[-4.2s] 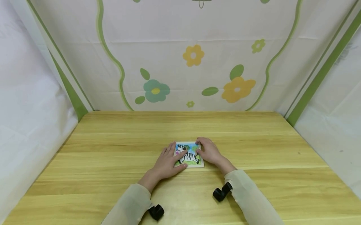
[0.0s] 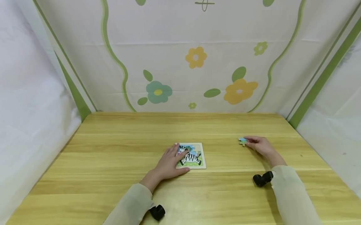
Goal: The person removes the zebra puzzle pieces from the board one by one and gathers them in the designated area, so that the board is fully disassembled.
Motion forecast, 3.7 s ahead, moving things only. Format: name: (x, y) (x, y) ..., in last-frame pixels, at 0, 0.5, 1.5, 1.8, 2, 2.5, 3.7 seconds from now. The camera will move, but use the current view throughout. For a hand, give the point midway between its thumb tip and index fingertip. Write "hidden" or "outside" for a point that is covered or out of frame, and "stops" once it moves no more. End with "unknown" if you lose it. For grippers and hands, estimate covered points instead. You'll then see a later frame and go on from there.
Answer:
right hand: (247, 140) (246, 141) (246, 139) (245, 135) (238, 133) (216, 133) (194, 150)

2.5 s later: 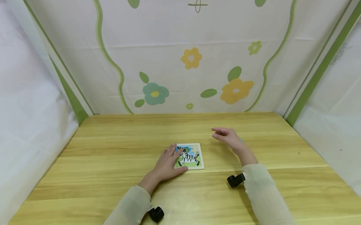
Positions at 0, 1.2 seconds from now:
right hand: (213, 133) (191, 151)

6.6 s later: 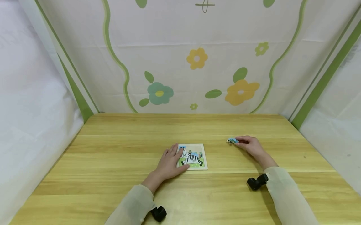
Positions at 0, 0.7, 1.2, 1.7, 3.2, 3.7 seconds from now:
right hand: (237, 141) (235, 143) (235, 143) (236, 138) (192, 144) unknown

